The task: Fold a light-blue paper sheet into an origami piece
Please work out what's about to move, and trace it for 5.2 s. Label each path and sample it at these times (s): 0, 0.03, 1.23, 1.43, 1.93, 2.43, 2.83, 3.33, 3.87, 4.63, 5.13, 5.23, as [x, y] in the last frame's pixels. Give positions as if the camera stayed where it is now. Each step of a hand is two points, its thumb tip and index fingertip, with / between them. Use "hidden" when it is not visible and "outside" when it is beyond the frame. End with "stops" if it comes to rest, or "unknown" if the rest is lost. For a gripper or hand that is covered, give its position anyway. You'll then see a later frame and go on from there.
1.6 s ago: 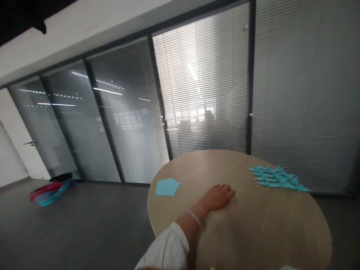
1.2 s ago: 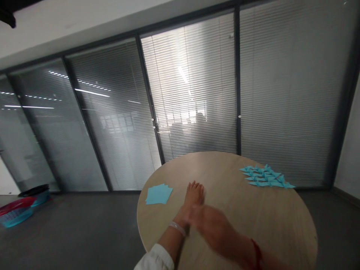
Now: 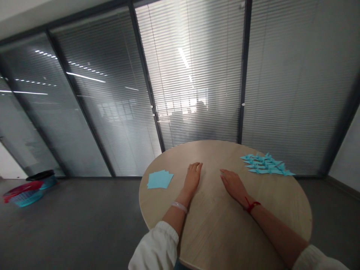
light-blue paper sheet: [160, 179] [160, 179] [160, 179] [160, 179] [160, 179] [160, 179] [160, 179] [160, 179] [160, 179] [162, 178] [165, 177] [166, 176]
left hand: [198, 170]/[202, 164] [198, 169]/[202, 163] [204, 186]/[201, 178] [204, 186]/[201, 178] unknown
right hand: [222, 176]/[220, 171] [222, 176]/[220, 171] [216, 186]/[216, 178] [216, 187]/[216, 178] [216, 186]/[216, 178] [216, 186]/[216, 178] [216, 186]/[216, 178] [216, 186]/[216, 178] [217, 183]/[218, 170] [219, 179]/[218, 167] stops

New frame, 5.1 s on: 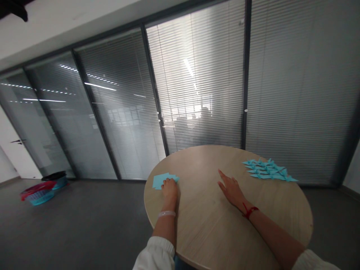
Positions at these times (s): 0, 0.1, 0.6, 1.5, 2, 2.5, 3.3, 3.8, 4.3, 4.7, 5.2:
light-blue paper sheet: [168, 178] [170, 178] [196, 171] [211, 179] [215, 183] [218, 185] [220, 186] [220, 187] [217, 186] [214, 182] [213, 184]
left hand: [171, 182]/[173, 183] [170, 182]/[172, 182] [190, 166]/[192, 166] [210, 179]/[211, 177] [218, 186]/[219, 183] [218, 183]/[217, 185] [218, 183]/[217, 187] [218, 183]/[217, 187] [214, 182]/[213, 182] [209, 175]/[206, 173] [207, 172]/[206, 172]
right hand: [220, 183]/[219, 171] [220, 182]/[219, 170] [216, 184]/[210, 172] [214, 183]/[213, 182] [218, 179]/[219, 178] [218, 179]/[218, 178] [219, 178]/[218, 179] stops

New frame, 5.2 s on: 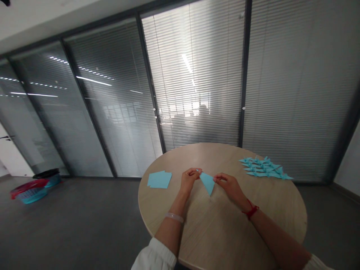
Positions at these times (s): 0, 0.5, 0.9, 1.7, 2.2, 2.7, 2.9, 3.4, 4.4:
light-blue paper sheet: [208, 183] [206, 184] [209, 182] [210, 178] [211, 176] [213, 173] [213, 173] [214, 170] [208, 179]
left hand: [202, 171]/[201, 171] [199, 169]/[199, 174] [206, 172]/[208, 178] [212, 179]/[210, 184] [213, 180]/[215, 189] [215, 182]/[216, 189] [214, 182]/[215, 189] [215, 183]/[215, 189] [209, 177]/[207, 182]
right hand: [214, 179]/[213, 180] [213, 180]/[211, 183] [215, 178]/[213, 179] [218, 175]/[217, 176] [218, 174]/[218, 174] [220, 173]/[219, 173] [220, 172]/[219, 173] [222, 171]/[222, 171] [216, 176]/[216, 176]

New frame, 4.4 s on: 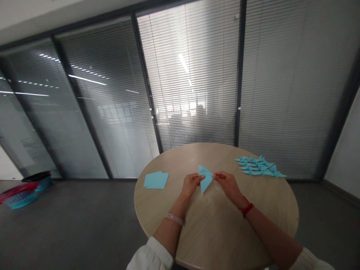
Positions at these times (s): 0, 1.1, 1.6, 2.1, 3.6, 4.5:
light-blue paper sheet: [205, 178] [203, 184] [203, 185] [204, 184] [209, 181] [213, 188]
left hand: [206, 176]/[204, 181] [201, 172]/[202, 173] [197, 169]/[200, 171] [198, 169]/[200, 173] [209, 179]/[211, 184] [211, 184]/[212, 189]

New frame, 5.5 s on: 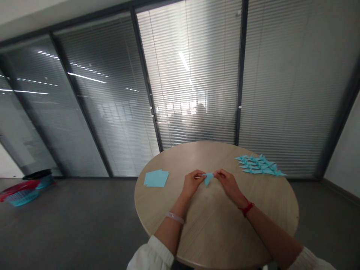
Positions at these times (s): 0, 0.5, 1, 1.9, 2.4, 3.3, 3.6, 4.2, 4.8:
light-blue paper sheet: [209, 178] [207, 180] [208, 178] [210, 178] [207, 180] [210, 189] stops
left hand: [206, 176]/[206, 175] [206, 176]/[206, 176] [207, 177]/[207, 181] [207, 180]/[205, 185] [209, 178]/[209, 184] [210, 185]/[209, 190] stops
right hand: [214, 173]/[213, 176] [211, 178]/[210, 173] [213, 176]/[212, 177] [214, 176]/[212, 178] [212, 177]/[210, 178] [210, 181]/[208, 183] [210, 184]/[208, 184] [208, 184]/[207, 184] [209, 181]/[210, 184]

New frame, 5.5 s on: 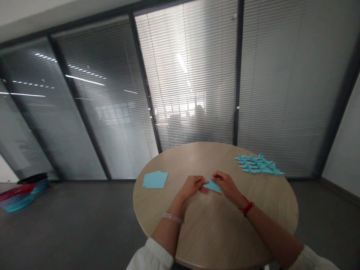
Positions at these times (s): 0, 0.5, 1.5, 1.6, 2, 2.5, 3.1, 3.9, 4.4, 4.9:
light-blue paper sheet: [212, 185] [214, 185] [211, 183] [211, 180] [212, 178] [209, 173] [209, 174] [203, 172] [203, 176] [204, 178]
left hand: [210, 181]/[207, 188] [209, 182]/[208, 188] [208, 185]/[210, 179] [207, 183]/[209, 178] [208, 181]/[209, 179] [207, 181]/[209, 180] [208, 182]/[208, 178] [202, 172]/[201, 176] [204, 176]/[202, 179] [204, 174]/[207, 174]
right hand: [212, 177]/[212, 181] [211, 177]/[211, 182] [212, 175]/[211, 182] [214, 174]/[209, 178] [215, 172]/[208, 169] [215, 171]/[208, 171] [215, 172]/[210, 177] [216, 177]/[211, 176] [209, 183]/[205, 184] [209, 180]/[210, 181]

